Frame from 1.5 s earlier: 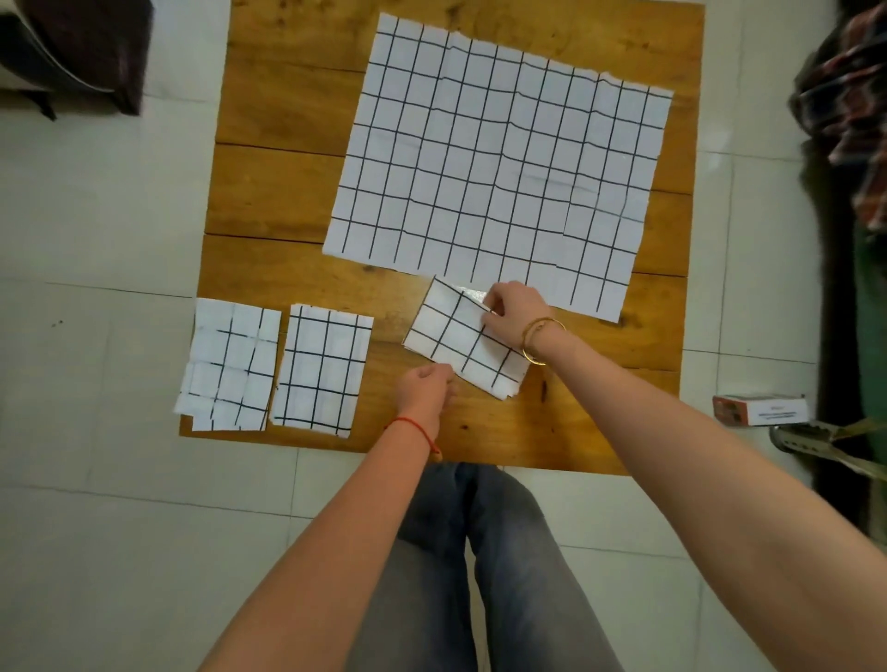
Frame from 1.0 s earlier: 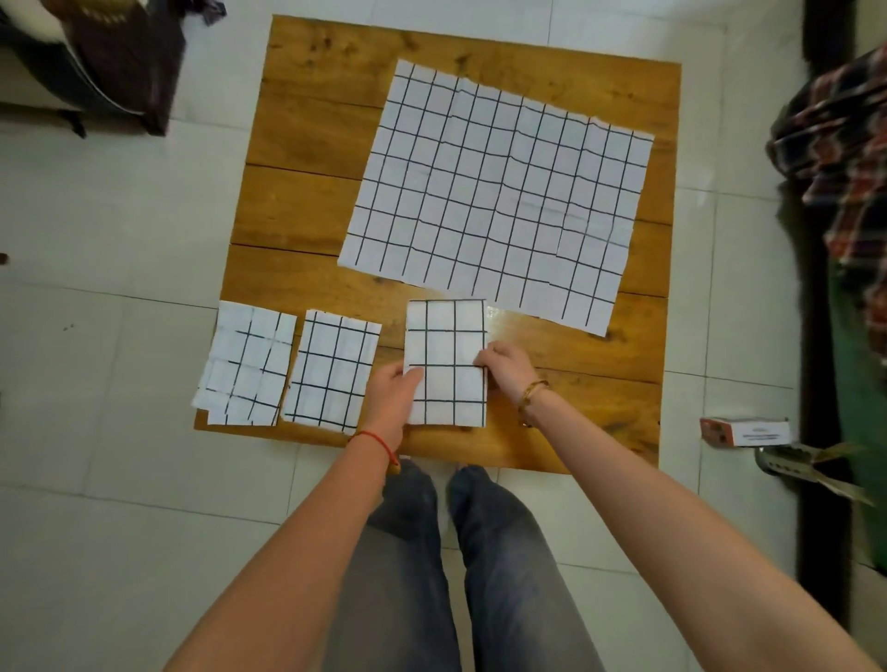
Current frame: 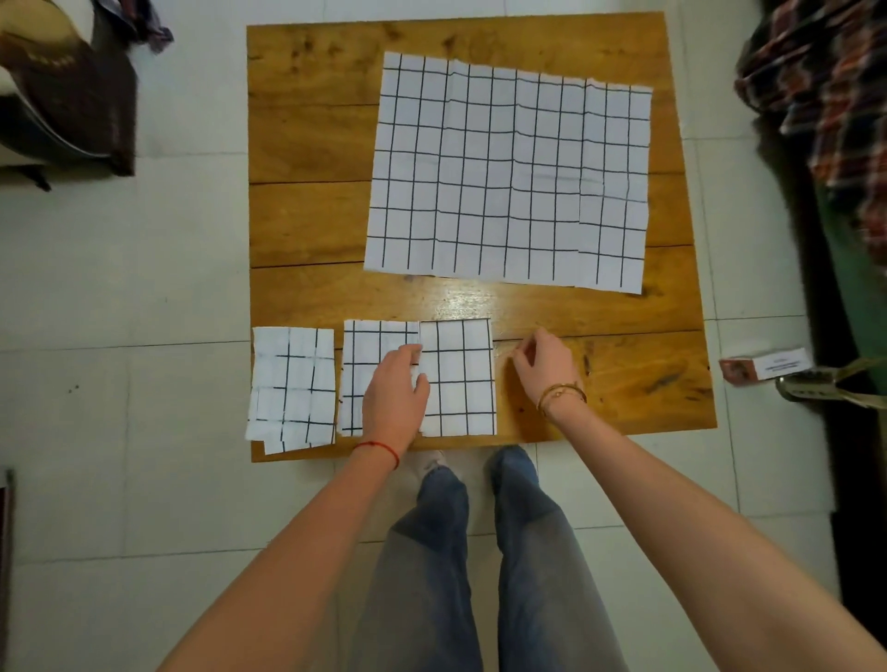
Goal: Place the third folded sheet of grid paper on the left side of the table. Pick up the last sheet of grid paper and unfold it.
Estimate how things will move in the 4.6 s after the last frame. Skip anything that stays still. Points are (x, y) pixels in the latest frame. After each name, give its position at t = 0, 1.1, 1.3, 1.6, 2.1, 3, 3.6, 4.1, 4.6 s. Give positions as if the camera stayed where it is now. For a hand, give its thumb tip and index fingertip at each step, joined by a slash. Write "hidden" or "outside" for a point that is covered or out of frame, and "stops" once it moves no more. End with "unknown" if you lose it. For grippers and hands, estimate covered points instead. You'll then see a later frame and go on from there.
white grid paper sheet: (510, 172) (543, 128) (547, 125) (545, 130) (540, 126) (531, 91) (712, 23) (846, 5) (705, 89)
left hand: (420, 370)/(417, 341) (485, 269)/(489, 231) (487, 267)/(502, 233) (459, 268)/(469, 238) (452, 258)/(467, 227) (520, 45)/(503, 43) outside unknown
right hand: (522, 348)/(522, 350) (582, 210)/(584, 189) (549, 220)/(548, 208) (493, 268)/(500, 241) (497, 243)/(501, 243) (609, 14)/(591, 38) outside unknown

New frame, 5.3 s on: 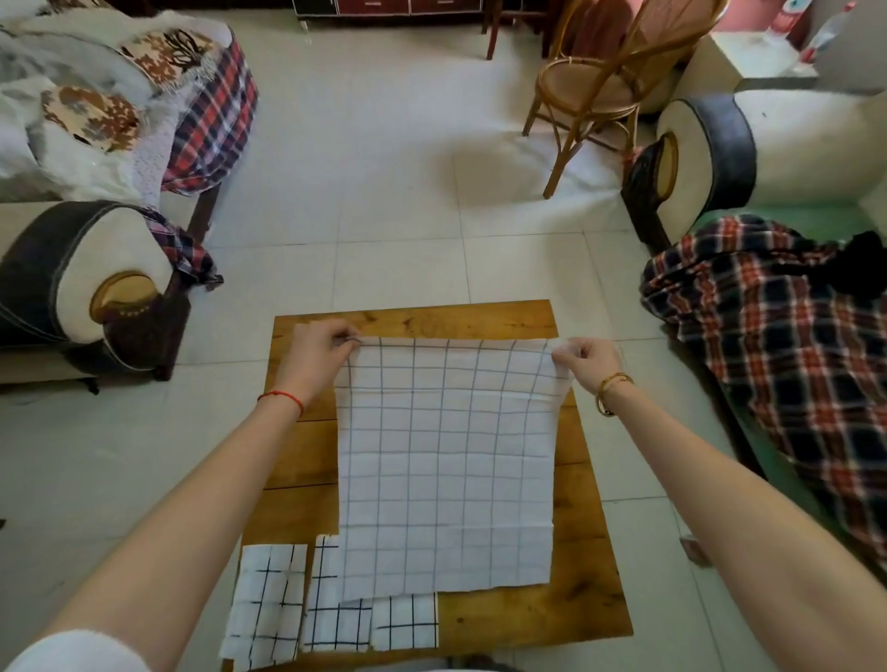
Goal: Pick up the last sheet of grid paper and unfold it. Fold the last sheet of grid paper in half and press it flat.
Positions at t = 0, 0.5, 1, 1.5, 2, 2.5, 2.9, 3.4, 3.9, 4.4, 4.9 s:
white grid paper sheet: (446, 464) (449, 451) (454, 456) (444, 459) (449, 456) (455, 449) (457, 449) (457, 453) (458, 452) (449, 451) (446, 444)
left hand: (357, 340)/(361, 340) (355, 403)/(365, 400) (374, 498)/(393, 492) (375, 463)/(382, 449) (389, 445)/(388, 418) (393, 453)/(395, 422) (395, 442)/(385, 407) (398, 443)/(384, 408) (388, 445)/(365, 438) (389, 439)/(377, 444) (432, 434)/(419, 396)
right hand: (554, 353)/(559, 361) (539, 389)/(542, 388) (545, 473)/(535, 470) (535, 434)/(535, 435) (535, 417)/(538, 407) (508, 408)/(520, 391) (406, 430)/(403, 404) (495, 419)/(500, 396) (491, 433)/(496, 409) (453, 466)/(455, 430) (429, 453)/(423, 429)

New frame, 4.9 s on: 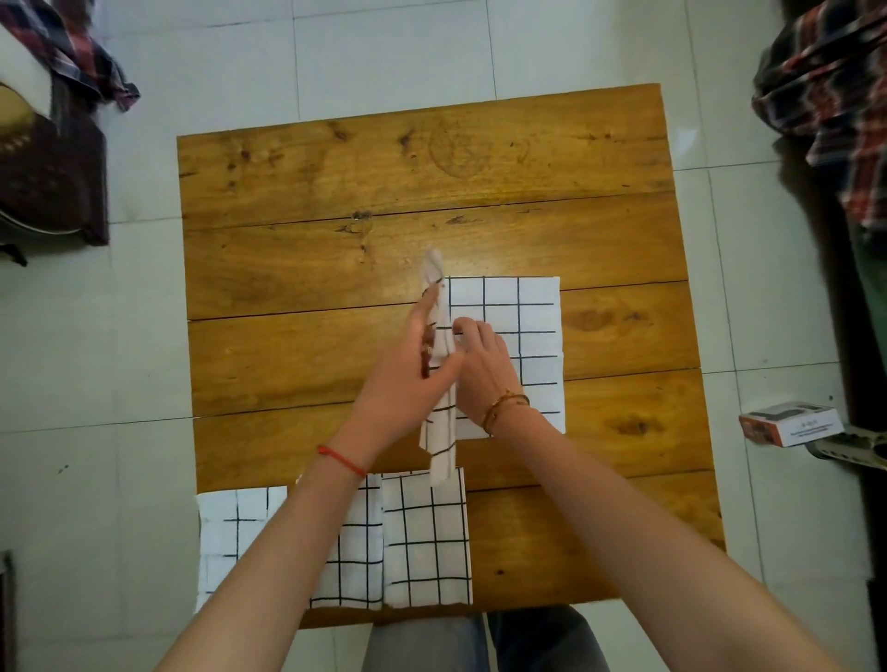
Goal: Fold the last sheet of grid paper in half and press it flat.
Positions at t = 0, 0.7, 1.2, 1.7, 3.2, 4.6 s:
white grid paper sheet: (485, 358) (500, 358) (498, 355) (498, 353) (497, 357) (508, 374)
left hand: (465, 352)/(438, 282) (454, 367)/(447, 312) (450, 348)/(452, 283) (455, 349)/(439, 280) (441, 463)/(442, 430) (438, 386)/(438, 357)
right hand: (456, 365)/(446, 326) (554, 329)/(555, 338) (499, 322)/(506, 283) (462, 329)/(460, 278) (494, 340)/(484, 297) (595, 365)/(590, 354)

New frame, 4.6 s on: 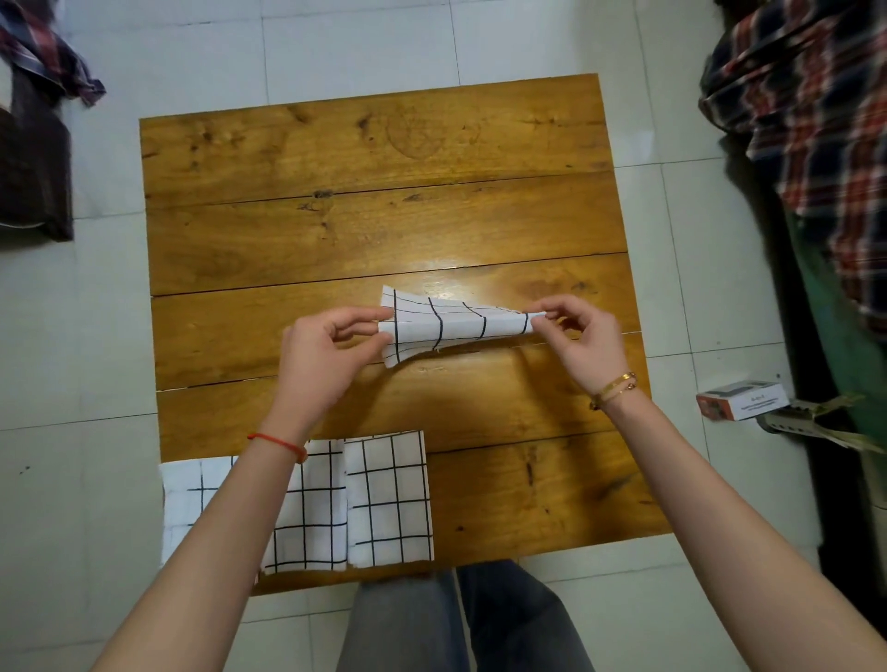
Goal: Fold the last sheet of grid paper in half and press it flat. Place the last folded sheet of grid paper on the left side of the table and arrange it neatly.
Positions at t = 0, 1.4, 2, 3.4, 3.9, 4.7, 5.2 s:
white grid paper sheet: (455, 326) (460, 302) (454, 302) (456, 310) (454, 342) (258, 382) (193, 389)
left hand: (389, 336)/(388, 309) (401, 331)/(399, 278) (396, 345)/(404, 315) (406, 332)/(399, 332) (424, 354)/(416, 352) (224, 398)/(202, 362) (155, 418)/(148, 378)
right hand: (536, 318)/(530, 306) (437, 316)/(430, 274) (456, 324)/(452, 296) (470, 283)/(468, 277) (482, 338)/(486, 338) (304, 377)/(308, 381) (235, 387)/(240, 388)

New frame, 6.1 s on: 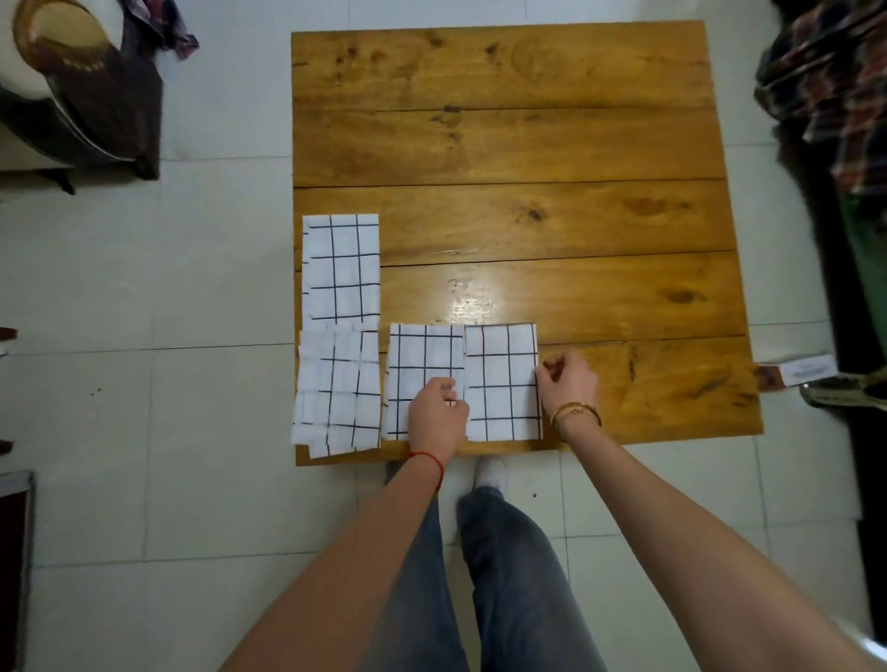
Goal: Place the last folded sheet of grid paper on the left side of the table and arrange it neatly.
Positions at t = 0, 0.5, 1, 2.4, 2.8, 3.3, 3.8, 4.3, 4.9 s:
white grid paper sheet: (502, 382) (505, 380) (489, 309) (414, 268) stops
left hand: (458, 400)/(453, 381) (470, 404)/(459, 383) (450, 315)/(439, 306) (310, 300)/(294, 272) (307, 302)/(292, 270) (326, 334)/(320, 301) (315, 339)/(309, 312) (309, 310)/(286, 276) (308, 307)/(284, 276)
right hand: (543, 366)/(548, 365) (537, 384)/(543, 383) (519, 300)/(525, 300) (447, 279)/(456, 251) (446, 281)/(459, 254) (443, 333)/(443, 301) (438, 326)/(445, 304) (450, 289)/(460, 252) (439, 293)/(461, 259)

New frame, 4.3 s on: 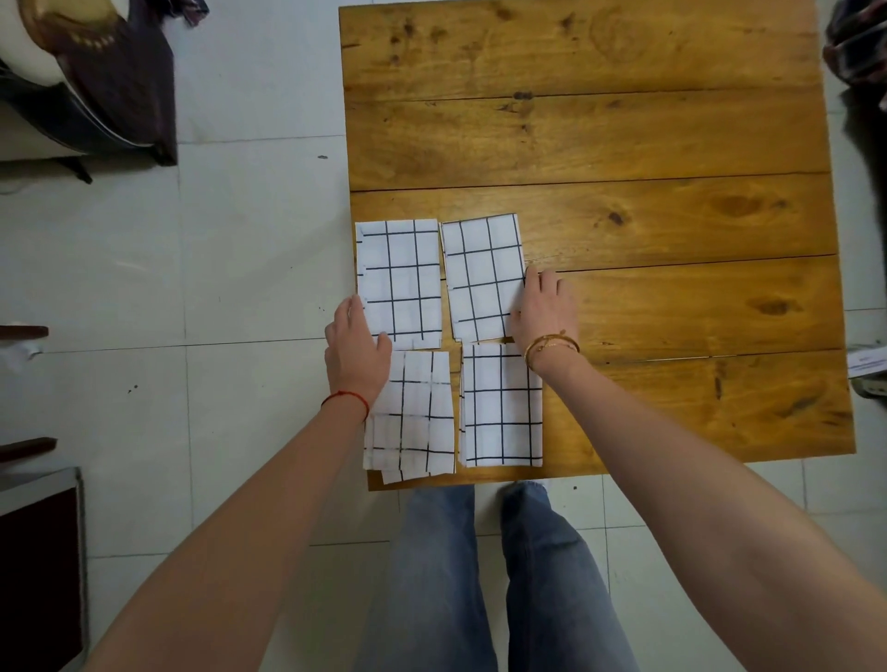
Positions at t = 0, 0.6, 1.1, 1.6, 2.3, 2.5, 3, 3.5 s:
left hand: (378, 332)/(351, 294) (377, 328)/(349, 294) (416, 400)/(357, 368) (406, 385)/(354, 355) (385, 368)/(344, 339) (377, 345)/(344, 313) (379, 341)/(356, 312) (377, 354)/(353, 326)
right hand: (526, 305)/(537, 264) (515, 310)/(538, 273) (518, 384)/(553, 368) (495, 378)/(527, 364) (507, 347)/(538, 340) (511, 315)/(541, 311) (507, 327)/(529, 306) (520, 333)/(537, 320)

